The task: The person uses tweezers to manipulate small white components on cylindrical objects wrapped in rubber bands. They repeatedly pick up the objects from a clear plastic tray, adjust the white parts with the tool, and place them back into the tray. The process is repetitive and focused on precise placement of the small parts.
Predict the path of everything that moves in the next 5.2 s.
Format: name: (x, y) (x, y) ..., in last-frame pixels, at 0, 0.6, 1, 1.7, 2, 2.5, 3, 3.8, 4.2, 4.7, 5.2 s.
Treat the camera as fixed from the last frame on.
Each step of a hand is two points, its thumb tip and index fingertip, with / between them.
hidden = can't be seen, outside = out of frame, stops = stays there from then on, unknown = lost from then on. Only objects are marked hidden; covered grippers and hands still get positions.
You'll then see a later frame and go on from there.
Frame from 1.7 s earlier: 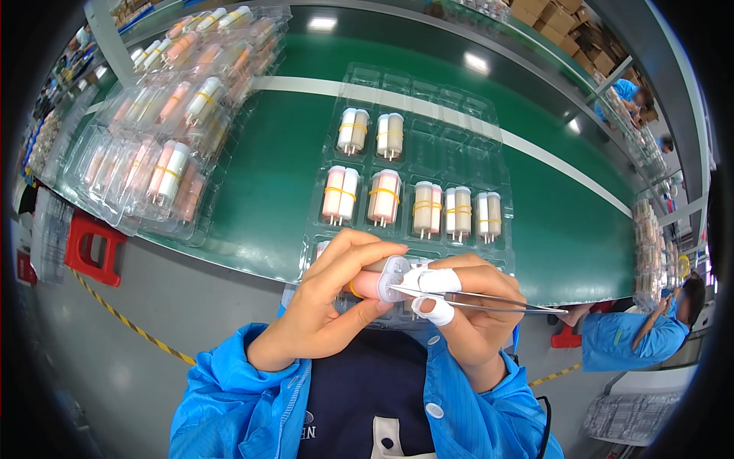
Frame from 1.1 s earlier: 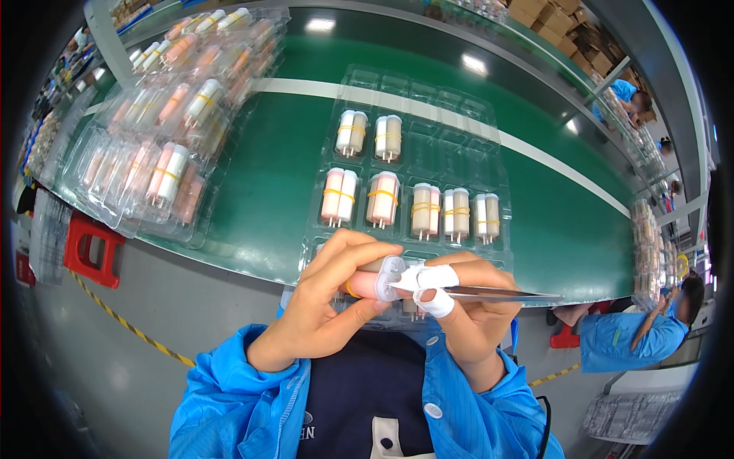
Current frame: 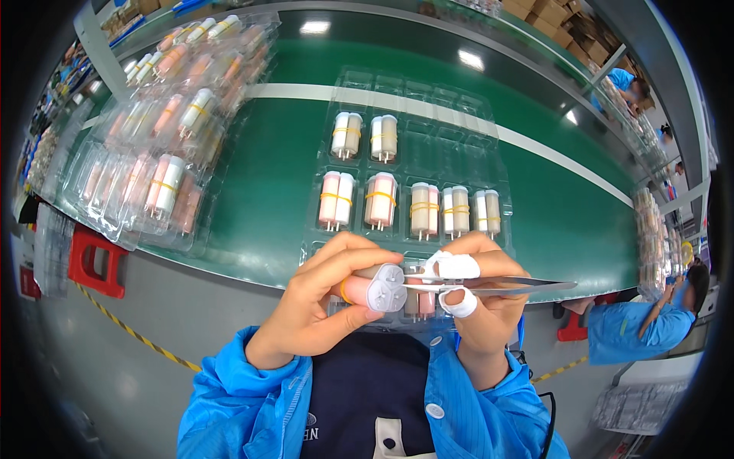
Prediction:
metal tweezers with white tips: (486, 285) (474, 285) (479, 283) (486, 281) (484, 282) (474, 282) (472, 291) (475, 290) (472, 286) stops
left hand: (388, 316)/(397, 260) (385, 314)/(395, 259) (384, 314)/(395, 262) (380, 316)/(399, 269) (384, 311)/(392, 257) (380, 309)/(388, 258) (380, 295)/(380, 252) (371, 297)/(385, 249) (372, 286)/(376, 242) (381, 298)/(385, 255) (377, 297)/(386, 255)
right hand: (438, 298)/(445, 268) (423, 290)/(424, 264) (427, 289)/(431, 267) (420, 291)/(417, 278) (431, 288)/(435, 268) (425, 287)/(431, 262) (417, 289)/(424, 267) (411, 284)/(411, 269) (419, 297)/(421, 266) (423, 290)/(429, 265) (422, 286)/(426, 262)

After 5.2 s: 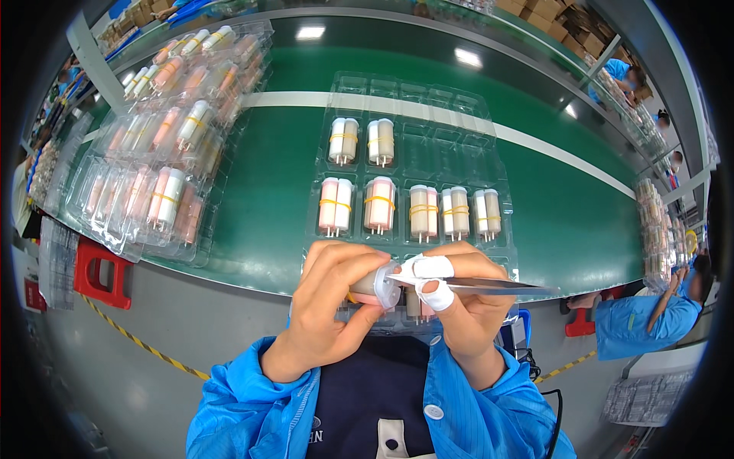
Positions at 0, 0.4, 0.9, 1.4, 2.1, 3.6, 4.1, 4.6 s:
metal tweezers with white tips: (471, 285) (472, 288) (473, 292) (467, 290) (471, 281) (478, 267) (481, 279) (473, 297)
left hand: (379, 301)/(385, 259) (380, 303)/(384, 260) (377, 302)/(383, 262) (378, 294)/(363, 255) (390, 304)/(371, 263) (390, 312)/(384, 277) (386, 312)/(376, 252) (387, 314)/(374, 252)
right hand: (421, 289)/(424, 265) (421, 291)/(424, 269) (411, 290)/(410, 274) (416, 294)/(418, 273) (417, 281)/(419, 261) (419, 281)/(413, 272) (430, 296)/(430, 269) (416, 312)/(423, 277)

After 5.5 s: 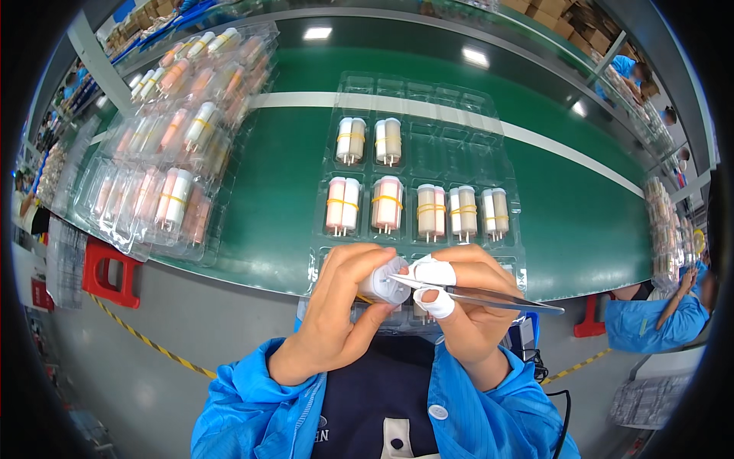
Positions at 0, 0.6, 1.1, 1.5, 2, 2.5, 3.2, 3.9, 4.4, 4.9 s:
metal tweezers with white tips: (476, 295) (473, 290) (473, 289) (487, 297) (525, 305) (551, 267) (530, 224) (577, 244) (573, 247) (570, 237)
rubber-banded bundle of pink, white and beige cylinders: (382, 282) (382, 280) (382, 278) (384, 282) (394, 281) (418, 251) (408, 210) (439, 252) (428, 241) (432, 238)
right hand: (419, 295)/(426, 266) (417, 291)/(420, 264) (418, 289)/(420, 265) (426, 293)/(429, 273) (453, 298)/(457, 277) (486, 264)/(489, 237) (461, 216)/(467, 188) (510, 256)/(512, 235) (516, 256)/(522, 219) (512, 237)/(523, 204)

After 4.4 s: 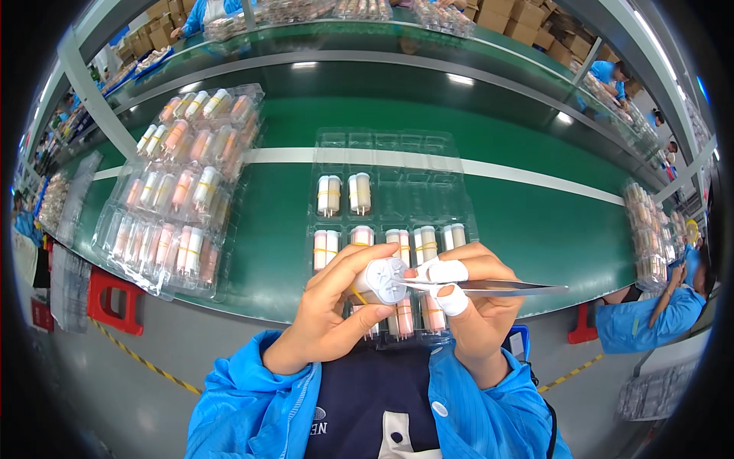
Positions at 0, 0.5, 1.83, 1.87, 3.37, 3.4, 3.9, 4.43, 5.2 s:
metal tweezers with white tips: (482, 287) (485, 277) (476, 279) (476, 279) (465, 276) (465, 276) (463, 276) (467, 264) (474, 259)
left hand: (393, 309)/(393, 248) (391, 296)/(393, 253) (390, 294)/(393, 256) (390, 293)/(393, 255) (356, 273)/(389, 234) (354, 271)/(388, 234) (365, 282)/(383, 235) (366, 279)/(376, 248) (387, 296)/(375, 245)
right hand: (434, 295)/(437, 270) (436, 280)/(443, 257) (424, 278)/(426, 261) (423, 277)/(425, 261) (422, 288)/(424, 264) (421, 289)/(424, 265) (422, 288)/(421, 265) (430, 272)/(431, 251) (439, 264)/(441, 243)

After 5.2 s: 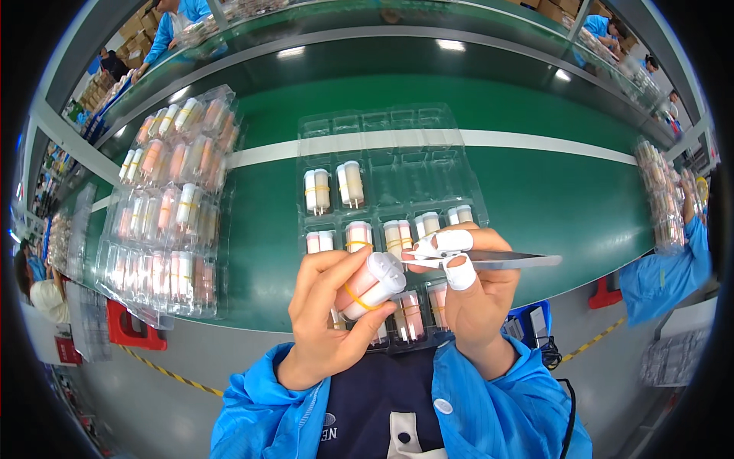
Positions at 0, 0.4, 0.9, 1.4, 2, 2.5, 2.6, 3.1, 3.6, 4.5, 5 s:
metal tweezers with white tips: (483, 259) (507, 257) (534, 254) (528, 245) (518, 244) (522, 243) (521, 243) (524, 239) (519, 242) (566, 247) (510, 304)
rubber-banded bundle of pink, white and beige cylinders: (369, 285) (365, 287) (355, 285) (355, 284) (354, 185) (387, 168) (385, 169) (370, 182) stops
rubber-banded bundle of peach and beige cylinders: (153, 158) (153, 158) (153, 158) (153, 158) (153, 158) (153, 158) (153, 158) (153, 158) (162, 148) (345, 278) (375, 295)
left hand: (388, 303)/(365, 252) (381, 303)/(356, 257) (367, 300)/(346, 262) (368, 299)/(350, 265) (369, 203)/(358, 157) (404, 187)/(387, 154) (407, 197)/(391, 156) (153, 219)/(149, 207) (169, 146)/(155, 141) (360, 304)/(343, 242) (390, 311)/(382, 266)

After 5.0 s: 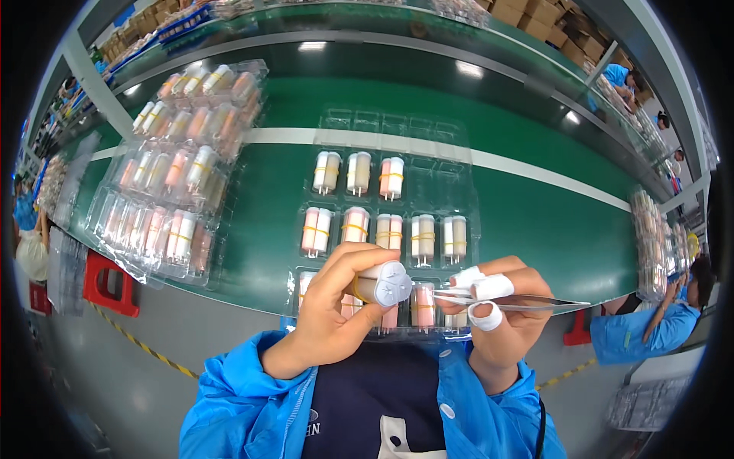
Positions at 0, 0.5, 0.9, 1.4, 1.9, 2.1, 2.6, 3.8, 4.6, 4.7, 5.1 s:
metal tweezers with white tips: (512, 301) (477, 296) (475, 293) (472, 289) (472, 291) (470, 290) (469, 290) (474, 282) (472, 272) stops
left hand: (391, 301)/(393, 256) (397, 318)/(407, 259) (395, 318)/(406, 259) (391, 306)/(402, 252) (392, 313)/(406, 259) (391, 309)/(404, 257) (388, 307)/(400, 252) (385, 313)/(400, 259) (384, 307)/(395, 253) (386, 307)/(396, 252) (382, 312)/(396, 262)
right hand: (465, 310)/(479, 284) (425, 305)/(434, 279) (424, 302)/(431, 280) (425, 293)/(425, 274) (430, 294)/(426, 279) (427, 293)/(420, 280) (421, 291)/(417, 279) (426, 292)/(430, 266) (424, 277)/(425, 260) (422, 276)/(424, 259) (424, 280)/(416, 271)

